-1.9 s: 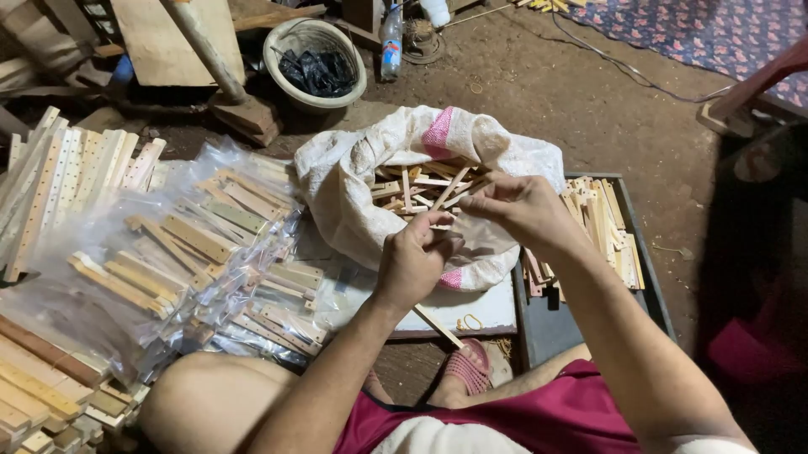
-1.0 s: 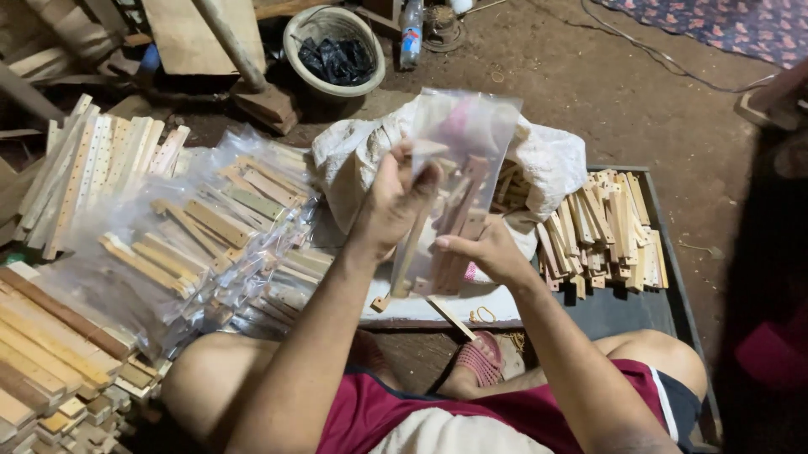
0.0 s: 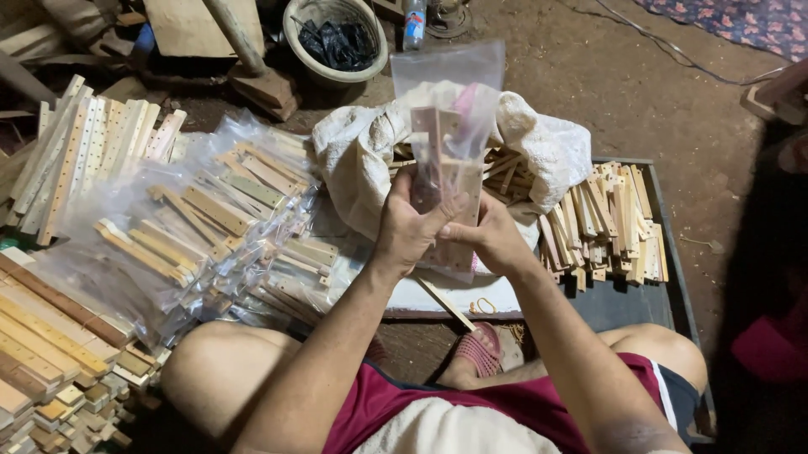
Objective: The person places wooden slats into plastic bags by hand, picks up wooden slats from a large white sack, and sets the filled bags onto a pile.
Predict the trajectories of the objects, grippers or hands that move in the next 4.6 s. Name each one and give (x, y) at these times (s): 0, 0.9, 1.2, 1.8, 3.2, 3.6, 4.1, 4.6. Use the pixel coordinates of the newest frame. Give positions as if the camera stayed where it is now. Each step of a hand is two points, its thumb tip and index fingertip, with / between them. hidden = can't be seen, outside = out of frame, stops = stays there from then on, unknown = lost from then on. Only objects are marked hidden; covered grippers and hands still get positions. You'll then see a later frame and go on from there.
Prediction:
clear plastic bag with reddish and pale slats: (446, 158) (391, 189) (250, 198) (189, 208) stops
clear plastic bag for pale slats: hidden hidden hidden hidden hidden hidden (425, 234) (489, 242)
spare clear plastic bag: hidden hidden hidden hidden (372, 250) (372, 250) (387, 243) (405, 236)
left hand: (473, 193)/(441, 169) (395, 193)/(387, 199) (256, 198)/(254, 207) (227, 235)/(232, 226) (347, 252)/(349, 254) (354, 257)/(356, 259) (416, 236)/(411, 224) (376, 228)/(369, 223)
right hand: (428, 232)/(439, 209) (400, 272)/(401, 257) (273, 247)/(286, 218) (231, 227)/(222, 200) (428, 237)/(429, 231) (406, 244)/(401, 235) (438, 206)/(448, 226) (501, 214)/(501, 228)

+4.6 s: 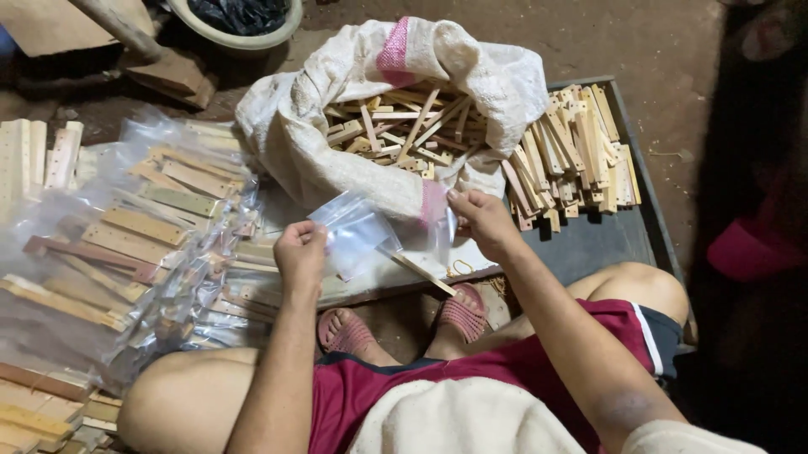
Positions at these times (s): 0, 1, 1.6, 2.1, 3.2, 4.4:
clear plastic bag for pale slats: (442, 224) (452, 213) (386, 227) (342, 212) (419, 235) (462, 227)
spare clear plastic bag: (353, 233) (321, 262) stops
left hand: (321, 230)/(313, 225) (427, 210)/(428, 205) (341, 125)/(329, 127) (260, 193)/(205, 213) (404, 232)/(393, 220) (448, 211)/(447, 215)
right hand: (449, 192)/(452, 207) (478, 210)/(473, 235) (425, 267)/(426, 270) (421, 224)/(427, 239) (436, 213)/(449, 207) (638, 160)/(642, 152)

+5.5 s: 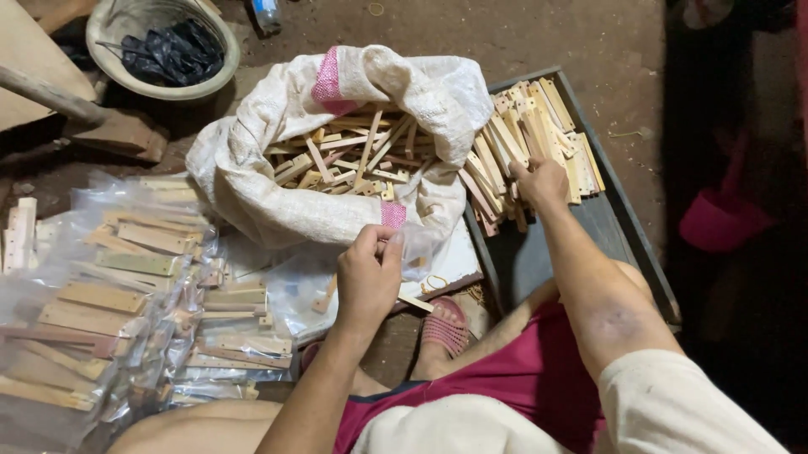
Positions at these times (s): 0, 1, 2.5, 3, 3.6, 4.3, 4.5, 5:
clear plastic bag for pale slats: (414, 252) (400, 260) (391, 186) (344, 215) (355, 268) (345, 280) (339, 278) (329, 291)
tan drilled wooden slat: (533, 149) (440, 264) hidden hidden hidden hidden hidden hidden
pale notched wooden slat: hidden hidden hidden hidden hidden hidden (348, 168) (379, 140)
left hand: (397, 240)/(399, 242) (381, 251)/(380, 251) (277, 233)/(321, 179) (242, 234)/(247, 247) (329, 275)/(329, 271) (326, 282)/(324, 275) (326, 285)/(329, 277) (311, 276)/(316, 268)
right hand: (511, 168)/(525, 171) (466, 280)/(467, 247) (432, 160)/(380, 123) (407, 113)/(409, 115) (349, 225)/(350, 218) (340, 260)/(340, 255) (333, 257)/(338, 255) (366, 161)/(377, 160)

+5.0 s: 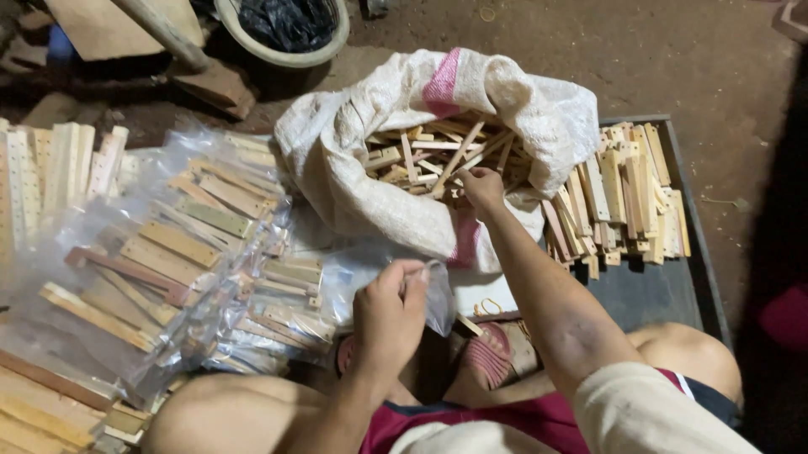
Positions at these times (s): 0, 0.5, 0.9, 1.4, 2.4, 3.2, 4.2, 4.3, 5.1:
clear plastic bag for pale slats: (436, 296) (425, 295) (427, 296) (431, 293) (428, 276) (425, 288) (465, 300) (474, 297) (398, 158)
pale notched wooden slat: (482, 156) (492, 201) (509, 317) hidden hidden hidden hidden hidden hidden
thin notched wooden slat: (460, 155) (460, 155) (460, 155) (460, 155) (467, 173) hidden hidden hidden hidden
left hand: (422, 277)/(425, 270) (405, 273)/(405, 265) (408, 277)/(408, 270) (426, 282)/(431, 277) (412, 262)/(418, 258) (418, 277)/(422, 273) (388, 309)/(379, 244) (473, 349)/(419, 205) (487, 220)/(466, 208)
right hand: (460, 173)/(468, 174) (491, 247)/(484, 257) (606, 370)/(587, 355) (427, 302)/(436, 303) (460, 199)/(459, 214) (431, 298)/(428, 279) (473, 260)/(449, 259) (496, 261)/(466, 263) (474, 221)/(473, 210)

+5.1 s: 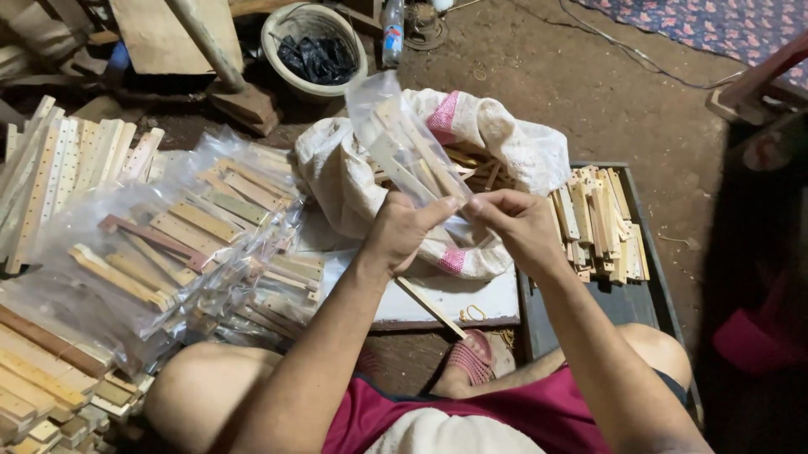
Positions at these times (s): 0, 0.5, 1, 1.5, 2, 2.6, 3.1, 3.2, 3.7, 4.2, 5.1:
clear plastic bag for pale slats: (407, 151) (396, 160) (426, 166) (420, 171) (438, 187) (435, 186) (405, 218) (394, 229) (283, 242) (71, 299) (83, 324)
left hand: (476, 200)/(460, 197) (447, 183)/(405, 161) (440, 213)/(419, 187) (442, 215)/(427, 188) (429, 217)/(417, 190) (413, 176)/(443, 177) (363, 135)/(375, 141) (397, 190)/(370, 143) (268, 230)/(256, 234) (63, 288)/(49, 300) (291, 236)/(294, 235)
right hand: (465, 207)/(465, 201) (436, 264)/(441, 225) (436, 239)/(441, 239) (441, 243)/(450, 243) (464, 198)/(488, 128) (448, 180)/(479, 152) (386, 270)/(388, 257) (382, 275)/(387, 265) (295, 301)/(307, 291) (92, 349)/(96, 307) (389, 276)/(391, 272)

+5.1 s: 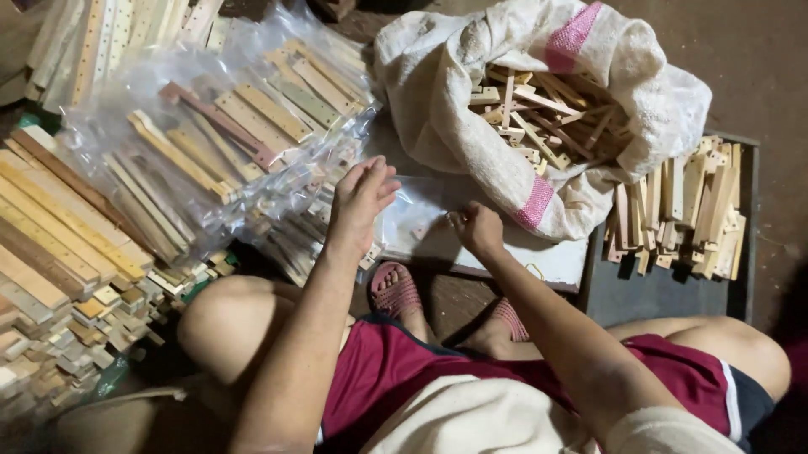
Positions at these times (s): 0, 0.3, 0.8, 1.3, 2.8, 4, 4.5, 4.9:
empty clear plastic bag: (414, 217) (417, 212) (455, 189) (525, 195) (577, 212) (546, 269) (525, 210) (544, 223)
left hand: (381, 159)/(379, 157) (384, 172)/(386, 173) (448, 197)/(409, 176) (505, 172)/(491, 192) (549, 171)/(553, 247) (548, 246)/(538, 257) (479, 181)/(485, 193) (559, 231)/(516, 205)
right hand: (454, 218)/(456, 214) (434, 200)/(453, 210) (494, 187)/(487, 202) (548, 205)/(551, 226) (613, 198)/(602, 210) (594, 200)/(522, 230) (584, 221)/(571, 224) (537, 261)/(546, 255)

